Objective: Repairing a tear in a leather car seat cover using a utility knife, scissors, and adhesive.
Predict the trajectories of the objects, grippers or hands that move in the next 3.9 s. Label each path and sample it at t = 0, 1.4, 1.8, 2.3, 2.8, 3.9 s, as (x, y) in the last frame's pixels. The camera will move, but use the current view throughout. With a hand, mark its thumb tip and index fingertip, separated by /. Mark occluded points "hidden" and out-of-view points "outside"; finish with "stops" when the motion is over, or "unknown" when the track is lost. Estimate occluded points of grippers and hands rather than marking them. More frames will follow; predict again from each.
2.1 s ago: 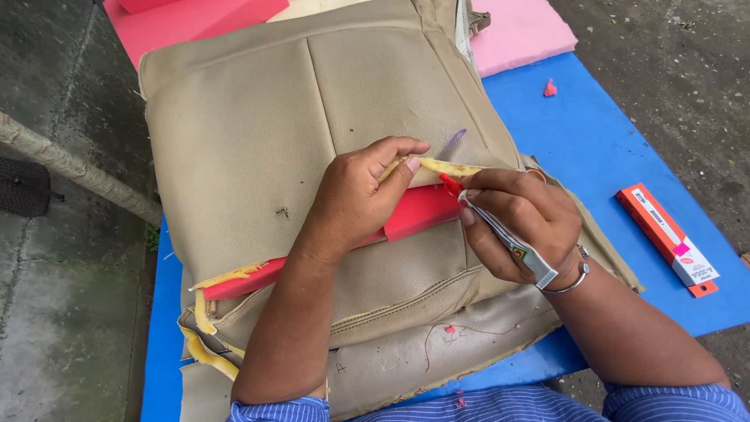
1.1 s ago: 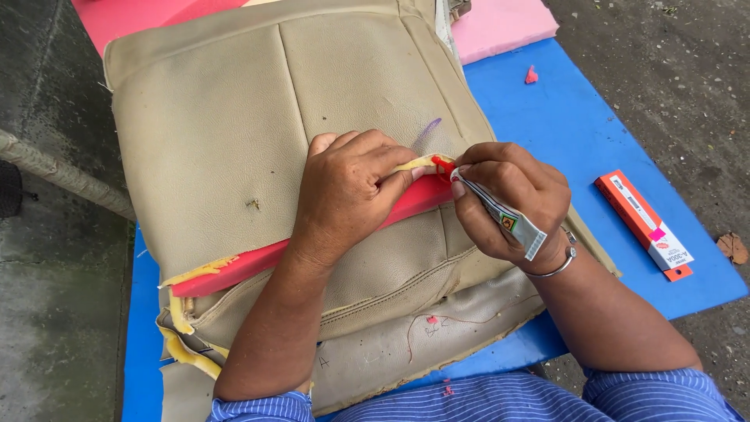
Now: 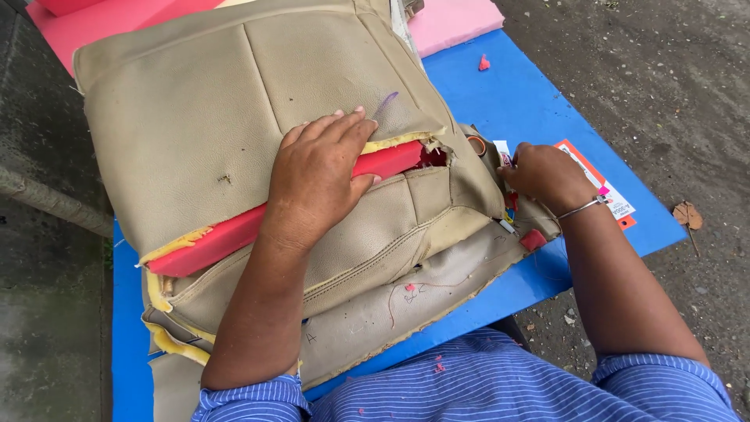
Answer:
beige leather car seat cover: (291, 152) (292, 161) (289, 157) (289, 163) stops
left hand: (370, 183)/(374, 124) (347, 185)/(366, 134) (342, 173)/(369, 144) (354, 181)/(365, 152) (369, 202)/(364, 157) (367, 190)/(354, 167)
right hand: (506, 170)/(519, 169) (382, 197)/(378, 180) (366, 220)/(380, 192) (380, 225)/(382, 210) (373, 183)/(382, 175) (378, 176)/(384, 167)

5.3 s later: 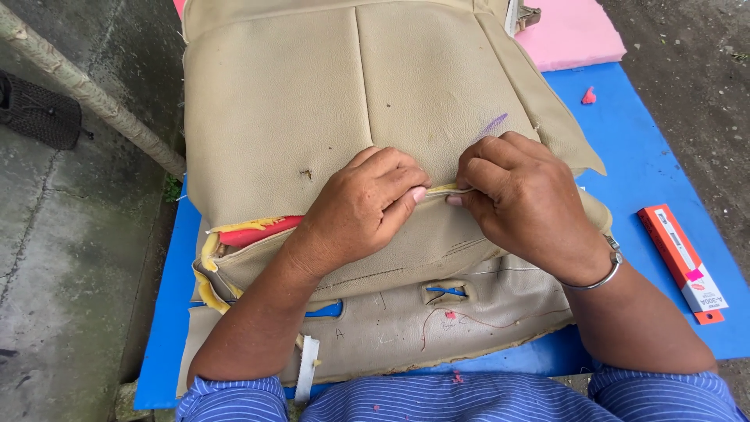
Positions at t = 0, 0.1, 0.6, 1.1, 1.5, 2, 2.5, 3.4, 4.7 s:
left hand: (419, 190)/(428, 185) (442, 221)/(425, 183) (429, 208)/(413, 192) (410, 223)/(403, 192) (416, 223)/(402, 193) (405, 218)/(396, 199) (420, 218)/(404, 192) (419, 185)/(417, 184) (420, 186)/(416, 183)
right hand: (448, 184)/(468, 186) (448, 181)/(472, 186) (449, 177)/(457, 181) (446, 184)/(457, 180) (445, 187)/(454, 181) (447, 181)/(456, 172) (446, 184)/(455, 173) (446, 184)/(453, 176) (463, 207)/(472, 181)

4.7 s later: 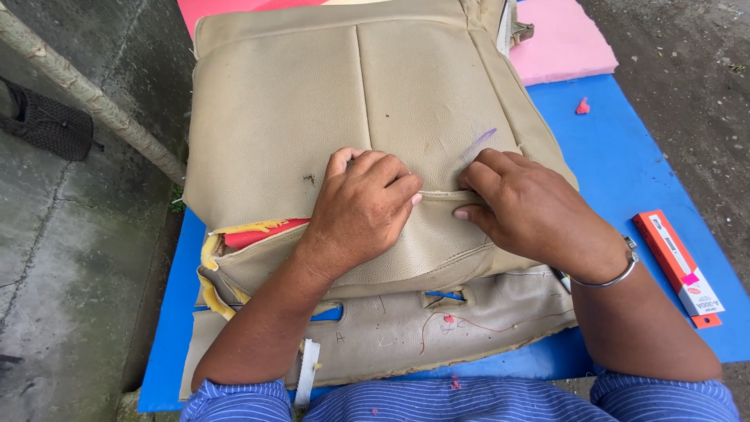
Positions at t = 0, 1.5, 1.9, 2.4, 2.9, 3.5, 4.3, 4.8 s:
beige leather car seat cover: (375, 173) (374, 170) (374, 172) (374, 171) (372, 174) (376, 187) stops
left hand: (416, 193)/(413, 190) (414, 194)/(415, 189) (415, 194)/(414, 188) (414, 194)/(415, 188) (414, 193)/(409, 193) (326, 240)/(317, 215) (289, 238)/(287, 226) (299, 207)/(318, 190)
right hand: (458, 214)/(467, 188) (493, 202)/(503, 187) (514, 199)/(504, 184) (513, 202)/(509, 193) (442, 199)/(443, 184) (426, 198)/(432, 190) (426, 197)/(431, 188) (428, 197)/(427, 178)

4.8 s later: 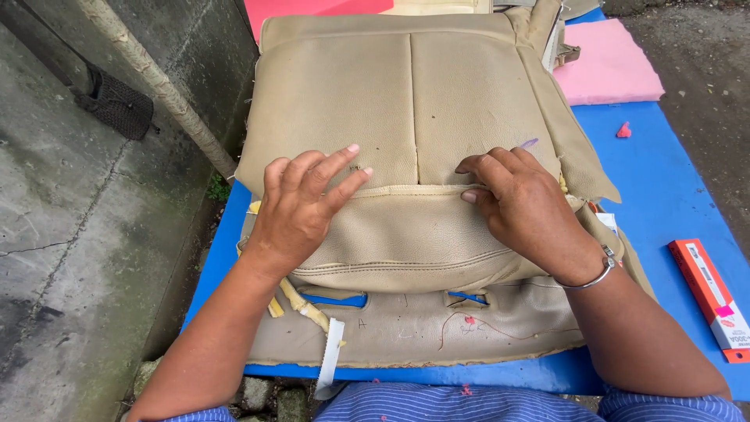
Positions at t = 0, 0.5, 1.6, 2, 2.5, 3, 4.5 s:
left hand: (344, 186)/(364, 173) (424, 219)/(438, 186) (447, 213)/(451, 190) (446, 210)/(452, 189) (443, 210)/(450, 190) (441, 209)/(449, 189) (317, 219)/(319, 210)
right hand: (463, 192)/(464, 174) (465, 187)/(465, 185) (484, 188)/(486, 188) (501, 193)/(511, 196) (518, 196)/(528, 196) (540, 202)/(540, 191) (424, 211)/(419, 199)

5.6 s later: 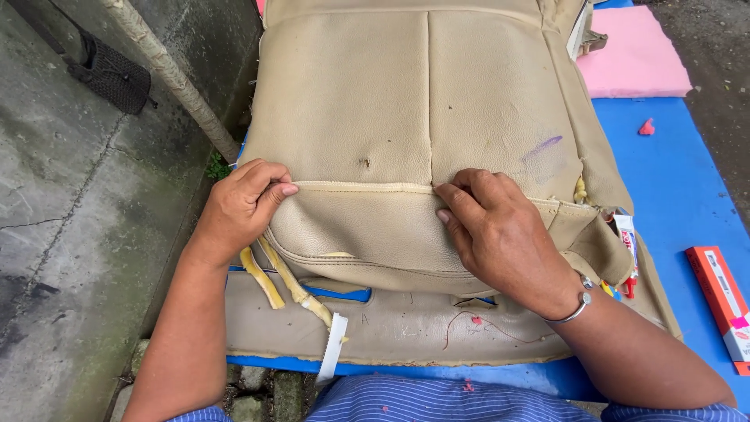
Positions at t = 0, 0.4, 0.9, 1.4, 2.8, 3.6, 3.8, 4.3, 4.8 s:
beige leather car seat cover: (431, 178) (429, 178) (433, 179) (435, 176) (436, 167) stops
left hand: (295, 186)/(290, 184) (295, 183)/(287, 164) (316, 197)/(310, 176) (430, 263)/(425, 200) (484, 205)/(459, 194) (478, 190)/(470, 184) (480, 190)/(472, 184) (479, 193)/(474, 181) (480, 191)/(470, 190)
right hand: (440, 209)/(435, 191) (463, 218)/(412, 187) (456, 221)/(414, 188) (458, 211)/(439, 182) (512, 194)/(514, 193) (510, 208)/(527, 198) (510, 213)/(526, 199) (539, 205)/(545, 207) (541, 210)/(563, 213)

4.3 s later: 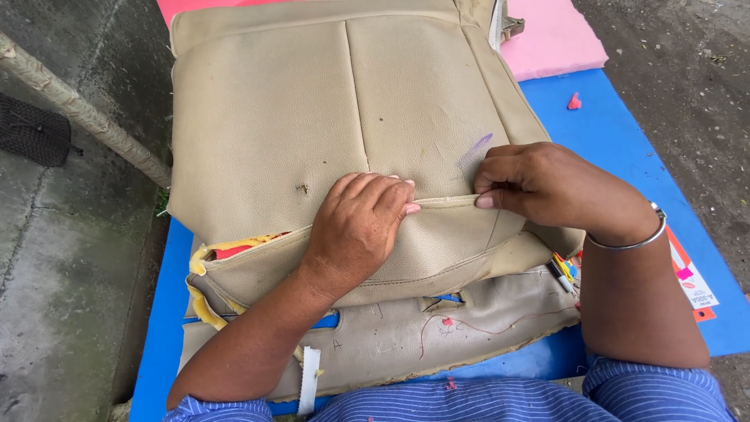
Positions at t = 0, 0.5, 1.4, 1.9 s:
left hand: (418, 202)/(411, 191) (418, 200)/(408, 201) (398, 236)/(393, 198) (353, 221)/(345, 219)
right hand: (479, 202)/(486, 203) (484, 206)/(504, 204) (421, 204)/(427, 197) (420, 202)/(426, 196)

